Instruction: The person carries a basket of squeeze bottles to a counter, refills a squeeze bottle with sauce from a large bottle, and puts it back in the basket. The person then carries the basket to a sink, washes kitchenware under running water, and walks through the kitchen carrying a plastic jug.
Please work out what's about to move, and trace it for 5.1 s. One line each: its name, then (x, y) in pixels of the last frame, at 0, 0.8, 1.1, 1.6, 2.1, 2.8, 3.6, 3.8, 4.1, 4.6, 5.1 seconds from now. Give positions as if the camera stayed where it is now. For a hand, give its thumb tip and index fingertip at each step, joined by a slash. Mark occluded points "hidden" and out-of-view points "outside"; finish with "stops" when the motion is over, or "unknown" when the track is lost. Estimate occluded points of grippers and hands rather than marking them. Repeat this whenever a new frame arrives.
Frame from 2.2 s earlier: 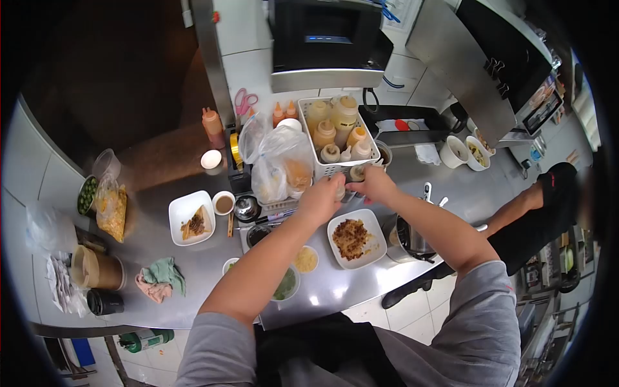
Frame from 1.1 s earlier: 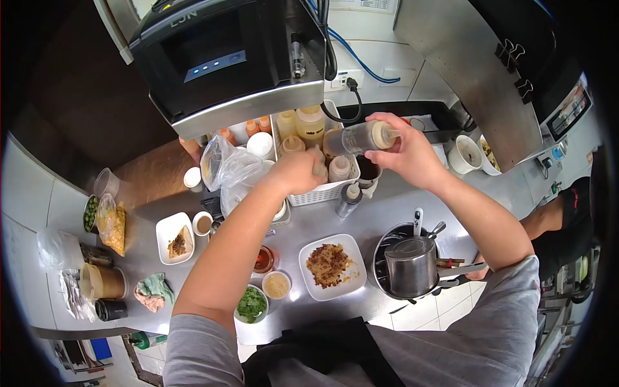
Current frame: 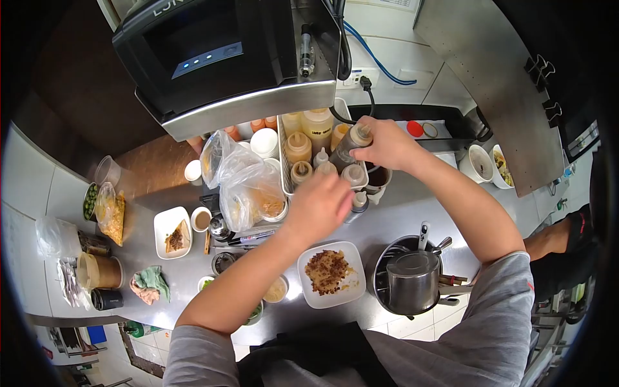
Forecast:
white plastic basket of squeeze bottles: (321, 155) (321, 155) (321, 155) (323, 156) (324, 180) (325, 197) (345, 203) (337, 243) (312, 304) outside outside
small translucent squeeze bottle: (322, 160) (322, 160) (322, 160) (318, 161) (321, 196) (322, 220) (340, 232) (324, 267) (284, 330) outside hidden
wide clear squeeze bottle of brown sauce: (350, 145) hidden hidden hidden hidden (326, 152) hidden hidden hidden hidden outside
slim squeeze bottle of black sauce: (357, 205) (368, 231) (365, 232) (376, 222) (397, 152) (348, 171) (386, 215) (404, 237) (369, 372) outside outside
small clear nozzle cap: (322, 154) (322, 154) (322, 154) (319, 156) (321, 191) (322, 217) (343, 229) (327, 264) (283, 332) outside hidden
left hand: (349, 194)/(347, 190) (362, 221)/(369, 194) (349, 218)/(355, 204) (316, 201)/(318, 198) (315, 243)/(322, 237) (299, 276)/(305, 277) (323, 332)/(341, 301) (271, 370)/(285, 338) outside unknown
right hand: (355, 152)/(362, 130) (391, 178)/(404, 171) (352, 221)/(376, 224) (376, 223)/(374, 207) (404, 169)/(414, 137) (342, 140)/(339, 134) (327, 125)/(325, 126) (368, 151)/(357, 152) (390, 298)/(370, 271) unknown

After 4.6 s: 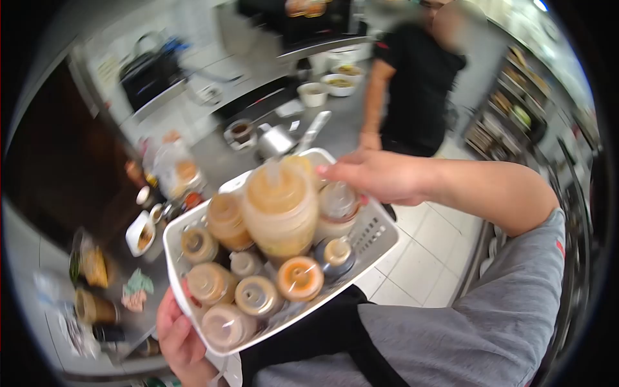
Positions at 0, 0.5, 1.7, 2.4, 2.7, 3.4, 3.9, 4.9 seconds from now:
white plastic basket of squeeze bottles: (276, 253) (437, 251) (512, 187) (494, 133) (482, 118) (452, 94) (416, 83) (404, 75)
small translucent squeeze bottle: (247, 265) hidden (513, 177) (492, 127) (482, 113) (455, 90) hidden hidden
wide clear squeeze bottle of brown sauce: (339, 206) (441, 250) (522, 199) (506, 134) (494, 118) (457, 94) (418, 84) (394, 63)
slim squeeze bottle of black sauce: (335, 257) (438, 284) (519, 198) (503, 136) (492, 121) (461, 97) (426, 87) (400, 64)
left hand: (180, 320)/(187, 276) (402, 252)/(387, 236) (503, 167)/(502, 169) (483, 124)/(481, 128) (474, 110)/(472, 114) (447, 88)/(446, 92) (405, 81)/(407, 84) (417, 76)/(415, 79)
right hand: (320, 164)/(333, 179) (519, 236)/(503, 225) (528, 194)/(529, 196) (508, 134)/(506, 136) (494, 117)/(492, 118) (461, 85)/(454, 84) (433, 67)/(426, 68) (436, 74)/(436, 75)

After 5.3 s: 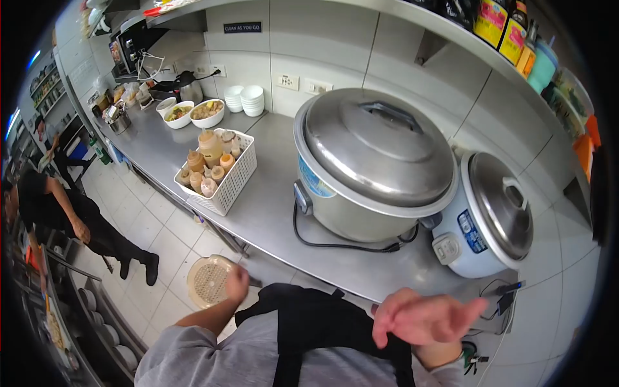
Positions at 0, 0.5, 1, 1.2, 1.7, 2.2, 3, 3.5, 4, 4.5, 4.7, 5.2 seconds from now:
small translucent squeeze bottle: (207, 173) (207, 173) (207, 173) (207, 173) (207, 173) (199, 160) (188, 156) (267, 191) (264, 233) (262, 219) (266, 218) (273, 209)
beige plastic stool: (213, 282) (189, 269) (192, 275) stops
dark sauce bottle with red flip cap and yellow-pink label: (514, 35) (514, 35) (514, 35) (514, 35) (514, 35) (514, 35) (514, 35) (514, 35) (517, 38) (531, 89) (534, 126) (497, 288)
small clear nozzle cap: hidden (206, 171) (206, 171) (206, 171) (206, 171) (201, 152) (193, 140) (265, 167) (265, 227) (262, 215) (266, 213) (273, 207)
left hand: (246, 273)/(244, 267) (190, 277)/(187, 268) (173, 286)/(169, 276) (177, 260)/(174, 249) (174, 167)/(173, 159) (176, 176)/(174, 171) (184, 178)/(197, 174) (260, 202)/(282, 195) (275, 237)/(266, 225) (269, 218)/(258, 204) (272, 216)/(263, 207) (276, 213)/(274, 202)
right hand: (482, 295)/(393, 322) (265, 123)/(217, 144) (200, 152)/(210, 127) (203, 153)/(218, 131) (204, 150)/(206, 146) (198, 159)/(202, 151) (184, 144)/(187, 143) (439, 24)/(430, 3) unknown

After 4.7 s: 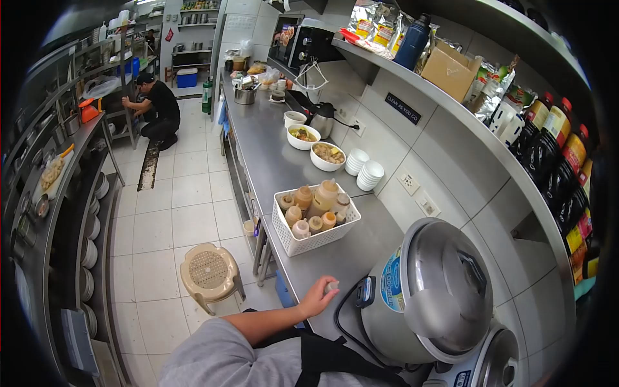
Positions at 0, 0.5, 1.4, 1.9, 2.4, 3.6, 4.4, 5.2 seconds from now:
small translucent squeeze bottle: (330, 288) (339, 286) (335, 276) (337, 277) (338, 276) (350, 279) hidden hidden
dark sauce bottle with red flip cap and yellow-pink label: (558, 327) outside (363, 339) (369, 332) (370, 332) (373, 336) hidden (372, 343)
small clear nozzle cap: (333, 285) (342, 286) (337, 277) (337, 276) (337, 275) (323, 265) stops
left hand: (337, 291)/(334, 279) (341, 291)/(345, 281) (339, 283)/(342, 272) (340, 279)/(346, 275) (346, 283)/(344, 274) (331, 287)/(343, 272) (376, 354)/(380, 356) (386, 304)/(408, 295)

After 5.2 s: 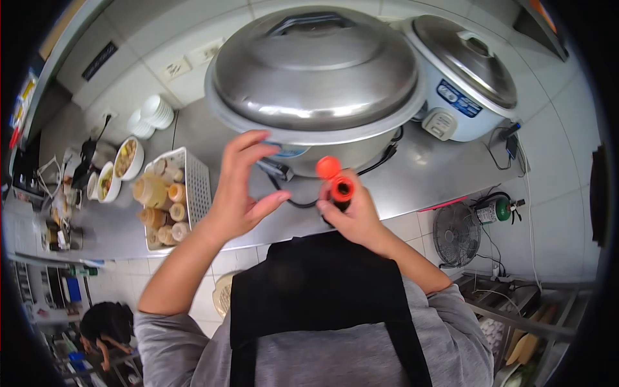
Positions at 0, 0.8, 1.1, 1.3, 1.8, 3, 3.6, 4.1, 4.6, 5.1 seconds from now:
small translucent squeeze bottle: hidden (248, 205) (210, 249) (191, 271) (163, 297) (139, 301) (142, 302) (137, 306) stops
dark sauce bottle with red flip cap and yellow-pink label: (338, 200) (341, 199) (349, 208) (343, 218) (312, 246) (259, 265) (258, 273) (255, 277) (251, 276) (248, 276)
left hand: (279, 187)/(275, 154) (260, 214)/(247, 195) (239, 261)/(213, 231) (222, 285)/(186, 245) (196, 313)/(160, 270) (170, 317)/(136, 278) (174, 316)/(135, 280) (169, 320)/(131, 283) (165, 323)/(128, 285) (165, 322)/(126, 284)
right hand: (319, 205)/(329, 183) (329, 224)/(356, 187) (362, 222)/(389, 185) (377, 222)/(397, 197) (372, 235)/(371, 250) (334, 249)/(274, 306) (331, 258)/(271, 323) (328, 260)/(263, 334) unknown

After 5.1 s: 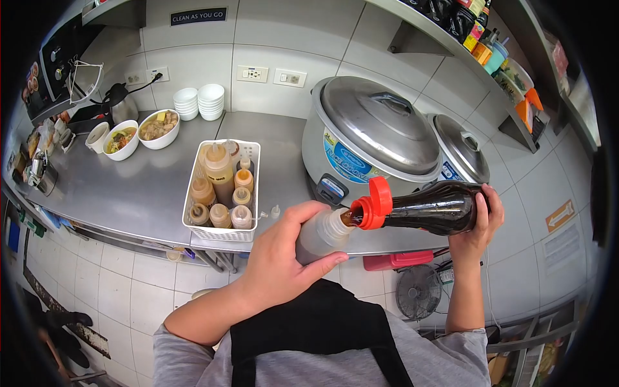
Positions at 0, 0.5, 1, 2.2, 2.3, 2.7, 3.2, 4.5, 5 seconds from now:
small translucent squeeze bottle: (322, 236) (322, 236) (323, 236) (337, 230) (333, 233) (314, 231) (307, 219) (311, 220) (314, 222)
dark sauce bottle with red flip cap and yellow-pink label: (427, 210) (429, 209) hidden (392, 219) (399, 220) (432, 214) (431, 206) stops
small clear nozzle cap: (276, 212) (276, 212) (276, 212) (276, 212) (276, 212) (276, 212) (276, 212) (312, 212) (314, 213)

